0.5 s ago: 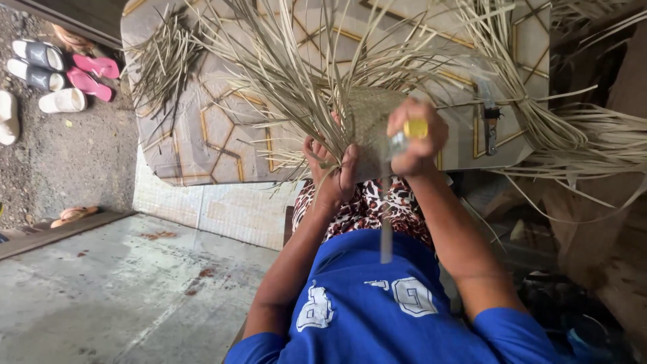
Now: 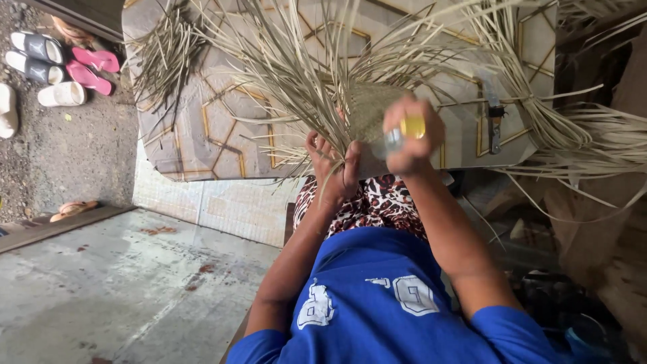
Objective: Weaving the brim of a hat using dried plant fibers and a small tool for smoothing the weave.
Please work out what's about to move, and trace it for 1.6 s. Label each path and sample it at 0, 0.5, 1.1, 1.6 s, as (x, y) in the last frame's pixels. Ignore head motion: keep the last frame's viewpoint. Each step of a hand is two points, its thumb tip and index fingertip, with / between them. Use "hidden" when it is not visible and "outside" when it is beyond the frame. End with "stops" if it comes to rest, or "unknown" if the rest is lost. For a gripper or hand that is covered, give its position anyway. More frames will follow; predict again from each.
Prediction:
small yellow spray bottle: (406, 130) (393, 123) (396, 169) (401, 86)
left hand: (361, 145)/(357, 135) (351, 148)/(349, 118) (353, 148)/(350, 118) (353, 147)/(339, 124)
right hand: (411, 139)/(386, 116) (391, 121)/(379, 113) (395, 162)/(388, 151) (402, 86)/(386, 98)

